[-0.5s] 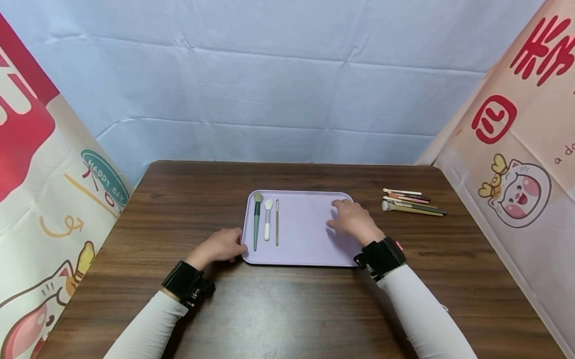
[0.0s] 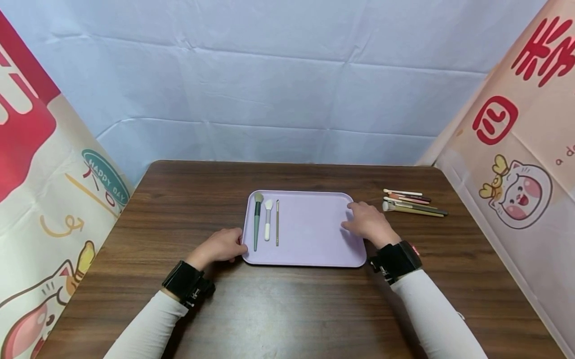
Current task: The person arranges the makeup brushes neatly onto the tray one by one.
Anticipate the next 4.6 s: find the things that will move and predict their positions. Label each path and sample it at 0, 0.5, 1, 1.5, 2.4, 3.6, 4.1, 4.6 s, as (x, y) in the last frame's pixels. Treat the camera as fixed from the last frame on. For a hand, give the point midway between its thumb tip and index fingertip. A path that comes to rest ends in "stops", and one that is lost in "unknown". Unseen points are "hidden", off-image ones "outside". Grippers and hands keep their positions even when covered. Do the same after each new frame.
right hand: (352, 214) (364, 218) (374, 219) (383, 221) (398, 222) (421, 217) stops

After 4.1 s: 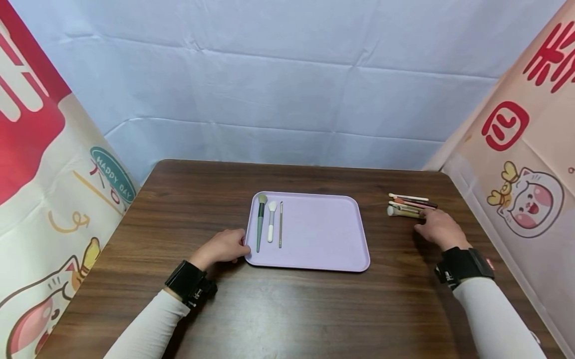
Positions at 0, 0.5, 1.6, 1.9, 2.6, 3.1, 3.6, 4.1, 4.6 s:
olive-green makeup brush with fluffy head: (416, 215) (416, 215) (414, 217) (414, 218) (412, 217) (400, 215) (390, 215) (382, 215) (371, 216)
right hand: (427, 220) (429, 219) (429, 219) (430, 220) (425, 220) (413, 219) (403, 219) (394, 220) (382, 220)

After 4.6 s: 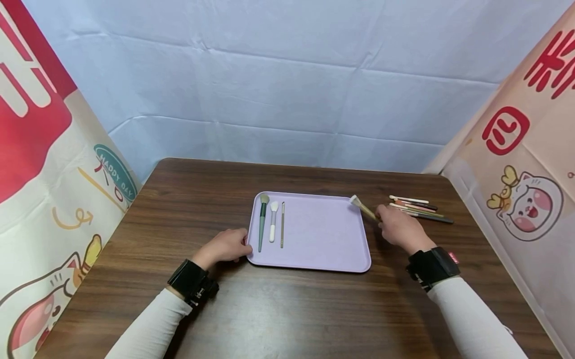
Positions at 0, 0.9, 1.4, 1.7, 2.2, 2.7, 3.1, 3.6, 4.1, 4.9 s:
olive-green makeup brush with fluffy head: (374, 217) (357, 219) (342, 222) (338, 222) (325, 222) (313, 222) (304, 222) (298, 222) (296, 222) (294, 224)
right hand: (383, 222) (366, 224) (352, 227) (347, 226) (335, 226) (322, 226) (313, 226) (307, 226) (304, 227) (302, 228)

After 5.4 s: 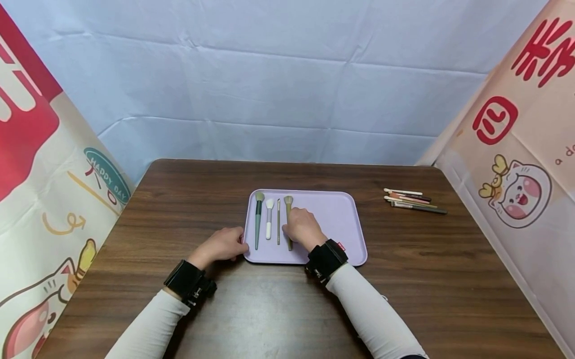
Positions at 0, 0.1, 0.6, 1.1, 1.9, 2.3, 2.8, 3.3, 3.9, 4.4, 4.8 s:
right hand: (296, 226) (296, 226) (296, 229) (297, 229) (306, 225) (312, 224) (323, 222) (336, 217) (353, 216) (364, 218) (375, 216)

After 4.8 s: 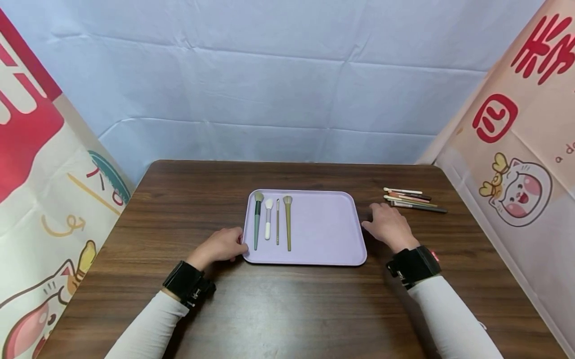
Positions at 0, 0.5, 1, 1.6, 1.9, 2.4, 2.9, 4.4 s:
right hand: (374, 216) (387, 213) (397, 212) (408, 213) (413, 212) (421, 210) (425, 208) (427, 207)

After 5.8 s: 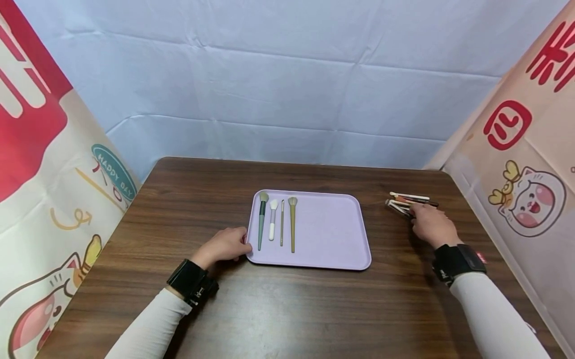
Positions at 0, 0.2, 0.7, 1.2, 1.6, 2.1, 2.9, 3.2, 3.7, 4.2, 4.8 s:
slim dark-handled makeup brushes: (411, 216) (407, 216) (398, 216) (387, 218) (378, 219) (365, 220) (343, 219) (337, 220) (322, 221) (310, 221) (307, 221)
right hand: (418, 217) (415, 217) (406, 220) (394, 221) (387, 222) (372, 221) (350, 222) (343, 221) (328, 222) (318, 223) (314, 225)

